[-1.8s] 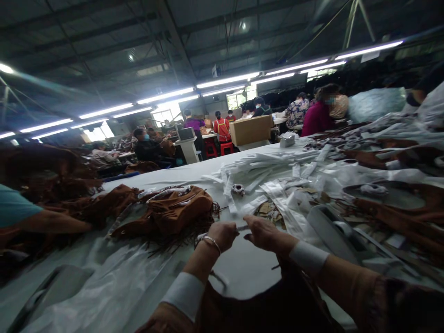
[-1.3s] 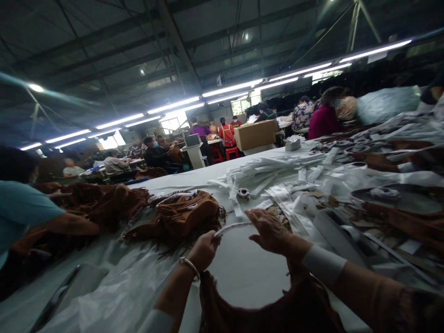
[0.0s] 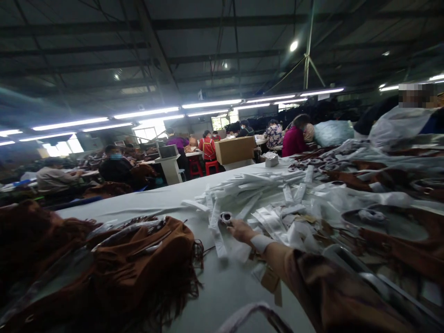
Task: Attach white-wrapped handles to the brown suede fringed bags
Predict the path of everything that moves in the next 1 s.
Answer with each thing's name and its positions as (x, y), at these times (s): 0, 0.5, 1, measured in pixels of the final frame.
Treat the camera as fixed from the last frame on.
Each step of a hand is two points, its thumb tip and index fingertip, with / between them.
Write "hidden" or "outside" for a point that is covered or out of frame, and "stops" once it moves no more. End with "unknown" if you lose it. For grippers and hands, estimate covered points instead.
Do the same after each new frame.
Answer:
coiled white-wrapped strap: hidden (224, 219) outside

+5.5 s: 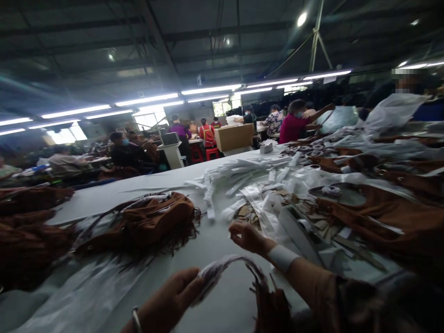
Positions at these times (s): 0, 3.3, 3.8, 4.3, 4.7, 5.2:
brown suede fringed bag with white-wrapped handle: (260, 305) hidden hidden hidden (233, 292) (237, 292)
brown cardboard hang tag: hidden hidden (241, 243) (239, 245) (240, 240) (242, 234)

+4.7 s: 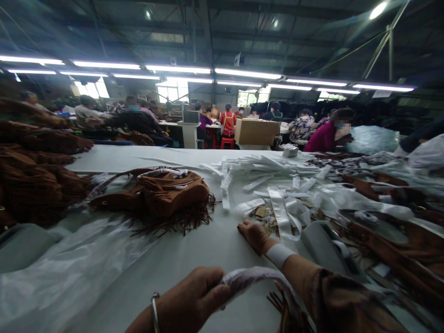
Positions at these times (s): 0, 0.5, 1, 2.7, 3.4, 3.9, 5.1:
brown suede fringed bag with white-wrapped handle: (279, 309) (283, 310) outside (300, 317) outside outside outside
brown cardboard hang tag: (258, 240) (264, 235) (315, 330) hidden hidden hidden hidden
left hand: (231, 287)/(226, 306) (233, 287)/(225, 305) (238, 275)/(229, 291) (243, 276)/(233, 285) (247, 294)/(234, 302) (245, 309)/(235, 317) (245, 311)/(240, 307)
right hand: (241, 228)/(241, 231) (250, 216)/(250, 218) (299, 257)/(291, 257) (237, 292)/(243, 308) (242, 290)/(236, 300) (239, 288)/(232, 286) (252, 306)/(232, 303)

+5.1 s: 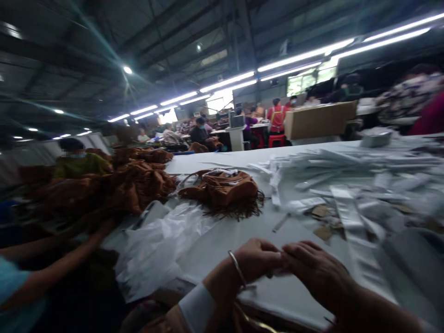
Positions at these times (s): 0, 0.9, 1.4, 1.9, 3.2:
brown suede fringed bag with white-wrapped handle: (257, 319) (357, 310) (331, 274) (337, 332) outside
left hand: (290, 264)/(288, 268) (296, 260)/(287, 262) (288, 258)/(285, 261) (289, 257)/(288, 259) (290, 255)/(290, 257)

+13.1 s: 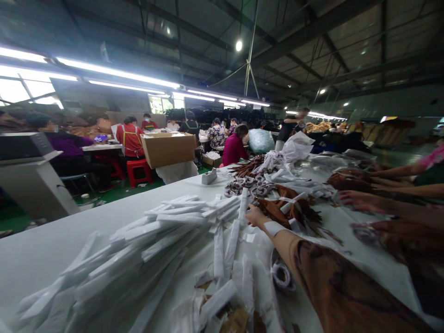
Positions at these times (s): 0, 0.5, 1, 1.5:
right hand: (244, 216)/(245, 208) (240, 210)/(243, 201) (198, 276)/(194, 265) outside

